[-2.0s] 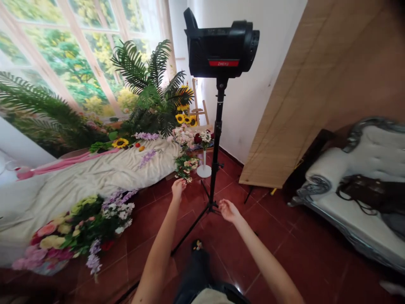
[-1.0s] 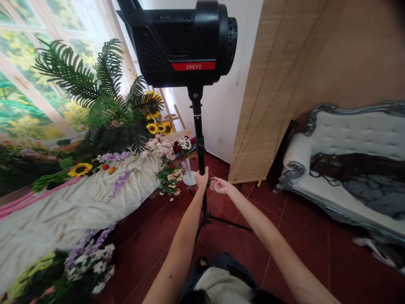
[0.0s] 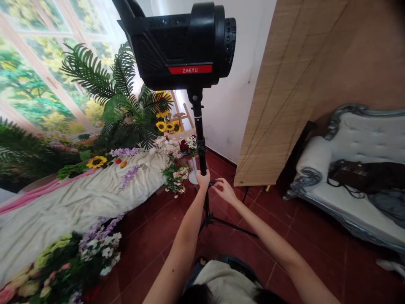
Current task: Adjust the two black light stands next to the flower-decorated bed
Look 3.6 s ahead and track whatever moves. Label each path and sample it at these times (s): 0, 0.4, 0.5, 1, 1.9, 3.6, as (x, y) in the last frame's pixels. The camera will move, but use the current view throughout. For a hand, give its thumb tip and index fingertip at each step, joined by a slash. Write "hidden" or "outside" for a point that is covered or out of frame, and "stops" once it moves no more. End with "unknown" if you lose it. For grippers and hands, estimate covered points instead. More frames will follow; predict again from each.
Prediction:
black light stand with ZHEYU studio light: (201, 145) (201, 144) (200, 145) (201, 142) (203, 166) (203, 167)
left hand: (207, 170)/(208, 175) (208, 170)/(208, 174) (208, 170)/(208, 174) (212, 178)/(208, 174) (210, 183)/(207, 177) (209, 177)/(208, 178)
right hand: (214, 188)/(214, 187) (207, 168)/(210, 154) (200, 158)/(205, 141) (193, 145)/(198, 142) (199, 172)/(202, 168) (216, 179)/(215, 186)

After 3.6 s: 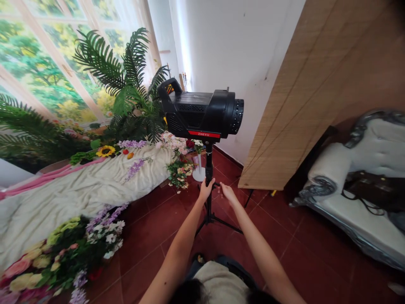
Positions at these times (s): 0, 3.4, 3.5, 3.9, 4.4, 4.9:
left hand: (214, 179)/(213, 179) outside outside unknown
right hand: (220, 182)/(219, 188) outside outside unknown

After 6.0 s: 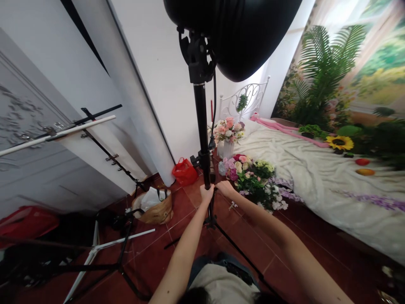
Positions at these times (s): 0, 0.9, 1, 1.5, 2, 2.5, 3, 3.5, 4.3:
black light stand with dome reflector lamp: (205, 159) (204, 159) (203, 159) (202, 157) (204, 180) (205, 181) stops
left hand: (213, 186)/(213, 188) (213, 185)/(213, 189) (214, 185)/(213, 187) (214, 195)/(210, 192) unknown
right hand: (216, 184)/(215, 183) (200, 170)/(205, 154) (196, 166)/(202, 155) (196, 165)/(202, 153) (204, 191)/(206, 183) (203, 190)/(205, 183) (217, 188)/(213, 187) (216, 184)/(216, 183) (214, 180)/(215, 183)

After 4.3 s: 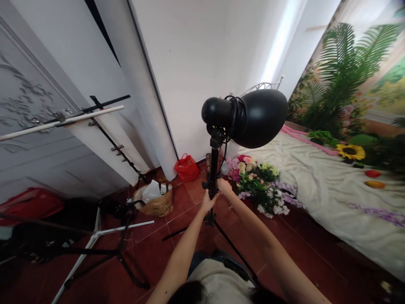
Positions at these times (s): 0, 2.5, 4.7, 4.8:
right hand: (219, 179)/(219, 182) (221, 187)/(220, 190) unknown

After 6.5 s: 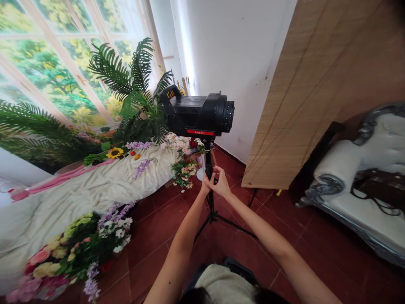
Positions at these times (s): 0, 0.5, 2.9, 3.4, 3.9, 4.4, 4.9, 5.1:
black light stand with ZHEYU studio light: (209, 167) (208, 164) (207, 147) stops
right hand: (210, 180)/(215, 169) (205, 172)/(207, 168) (219, 175)/(217, 181) (218, 176)/(219, 176) (219, 177)/(220, 178) (217, 180)/(219, 179) (217, 177)/(218, 182) (218, 177)/(220, 183)

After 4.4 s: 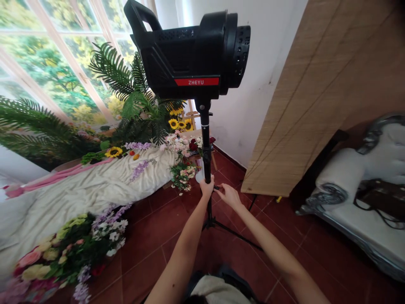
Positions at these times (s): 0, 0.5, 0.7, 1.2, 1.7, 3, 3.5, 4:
left hand: (214, 176)/(212, 182) (214, 176)/(213, 182) (215, 177)/(214, 180) (190, 282)/(192, 282) outside unknown
right hand: (217, 190)/(219, 188) (217, 186)/(218, 191) (218, 187)/(219, 193) (219, 197)/(219, 196) outside outside outside outside

